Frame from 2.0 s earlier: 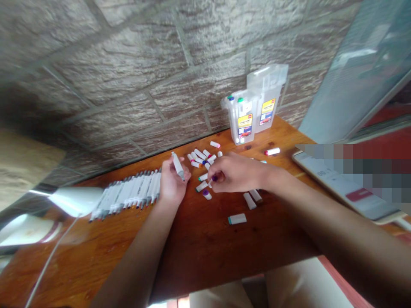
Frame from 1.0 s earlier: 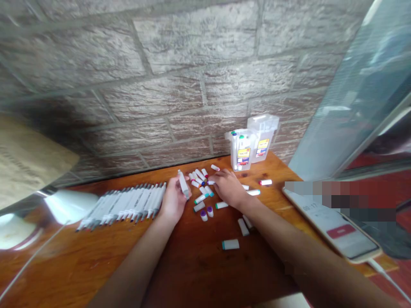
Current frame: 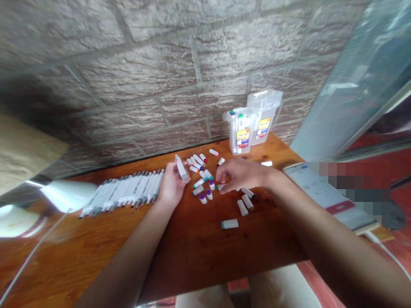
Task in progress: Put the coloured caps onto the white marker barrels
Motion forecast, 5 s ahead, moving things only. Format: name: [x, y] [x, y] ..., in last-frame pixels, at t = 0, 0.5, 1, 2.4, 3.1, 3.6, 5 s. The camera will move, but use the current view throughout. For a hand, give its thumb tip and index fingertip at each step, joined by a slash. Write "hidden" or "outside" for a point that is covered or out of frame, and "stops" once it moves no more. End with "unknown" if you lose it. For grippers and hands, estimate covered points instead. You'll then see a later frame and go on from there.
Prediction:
white cap with purple end: hidden [222, 163] [221, 162] [219, 184] [218, 189] [217, 180] [207, 169]
left hand: [178, 160]/[183, 163] [178, 160]/[182, 163] [178, 160]/[182, 163] [179, 161]/[183, 163] [179, 161]/[184, 163] [180, 160]/[184, 163] [173, 159]/[174, 169]
right hand: [223, 192]/[219, 186] [224, 147]/[224, 155] [224, 166]/[224, 169] [227, 186]/[219, 181] [223, 195]/[216, 186] [217, 188]/[215, 184] [206, 176]/[203, 172]

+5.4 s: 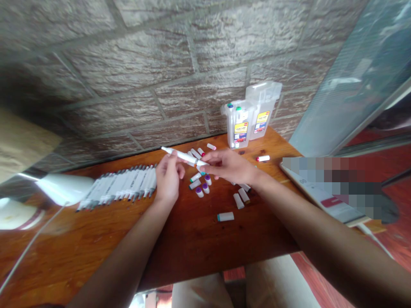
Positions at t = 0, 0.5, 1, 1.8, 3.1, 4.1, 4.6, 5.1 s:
white marker barrel: [181, 156] [184, 156] [199, 145] [215, 138] [230, 130] [228, 133] [225, 134] [209, 139]
white cap with purple end: [208, 180] [208, 180] [208, 180] [208, 180] [208, 180] [208, 180] [206, 178] [191, 161]
left hand: [177, 151]/[182, 162] [186, 154]/[191, 167] [192, 156]/[197, 161] [196, 159]/[199, 166] [207, 176]/[208, 168] [214, 184]/[216, 178] [212, 179]/[212, 177] [192, 156]/[188, 153]
right hand: [200, 171]/[198, 170] [197, 163]/[197, 168] [203, 148]/[204, 161] [214, 130]/[209, 146] [229, 120]/[224, 139] [229, 122]/[223, 139] [225, 124]/[220, 142] [211, 135]/[208, 153]

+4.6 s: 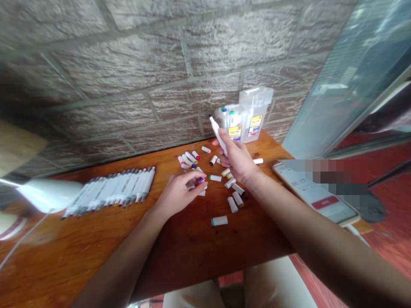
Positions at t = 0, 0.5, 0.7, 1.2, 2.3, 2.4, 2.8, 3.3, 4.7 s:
white marker barrel: [219, 136] [203, 141] [201, 143] [196, 147] [190, 156] [189, 156] [189, 159] [187, 161] [186, 164]
white cap with purple end: [200, 181] [184, 163] [182, 164] [173, 158] [172, 158] [172, 158] [179, 160] [179, 161] [180, 158]
left hand: [206, 182]/[206, 180] [186, 158]/[182, 155] [184, 157]/[180, 156] [183, 158]/[175, 155] [183, 161]/[175, 155] [183, 160]/[175, 154] [189, 162]/[182, 157] stops
right hand: [219, 127]/[214, 144] [204, 138]/[202, 156] [202, 141]/[201, 158] [198, 146]/[199, 163] [193, 156]/[200, 171] [193, 158]/[201, 172] [192, 160]/[200, 174] [191, 162]/[199, 174] [187, 166]/[204, 178]

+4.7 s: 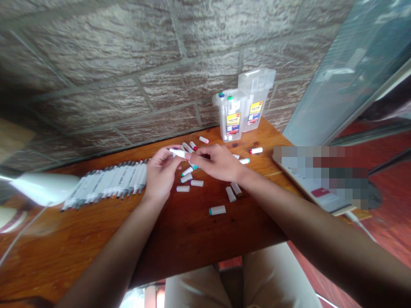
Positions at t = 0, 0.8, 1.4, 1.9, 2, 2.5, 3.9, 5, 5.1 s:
white cap with purple end: [176, 149] [180, 151] [178, 149] [178, 150] [178, 150] [181, 151] [186, 154] stops
left hand: [186, 155]/[180, 149] [189, 156]/[183, 149] [187, 155]/[181, 148] [186, 155]/[181, 148] [186, 155]/[181, 148] [191, 157]/[184, 150] [194, 158]/[189, 153] stops

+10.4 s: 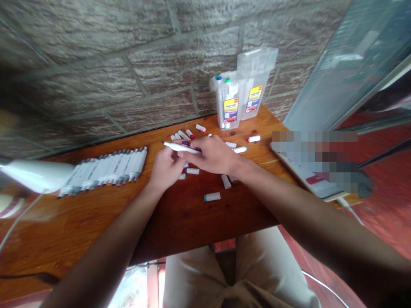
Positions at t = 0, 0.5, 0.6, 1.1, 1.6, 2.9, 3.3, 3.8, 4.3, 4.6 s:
white marker barrel: [180, 148] [180, 148] [181, 150] [180, 147] [181, 150] [199, 130] [199, 135] [212, 127] [205, 131] [209, 122]
white cap with purple end: hidden hidden hidden hidden hidden [213, 161] [212, 164] [216, 150] [208, 155] [206, 148]
white cap with purple end: [185, 143] [186, 143] [186, 145] [185, 143] [185, 145] [185, 146] [183, 146] [172, 142] [189, 149] [195, 151]
left hand: [189, 153]/[189, 145] [189, 153]/[189, 146] [190, 153]/[189, 146] [189, 153]/[188, 145] [189, 153]/[189, 146] [193, 148]/[192, 144] [197, 147]/[192, 149] [179, 136]/[184, 143] [202, 151]/[201, 157] [209, 154]/[209, 157]
right hand: [181, 155]/[193, 160] [181, 154]/[194, 159] [182, 154]/[193, 159] [182, 154]/[194, 159] [181, 154]/[192, 158] [183, 124]/[191, 145] [180, 124]/[195, 144] [204, 96]/[204, 127] [194, 107]/[198, 138] [201, 101]/[201, 132]

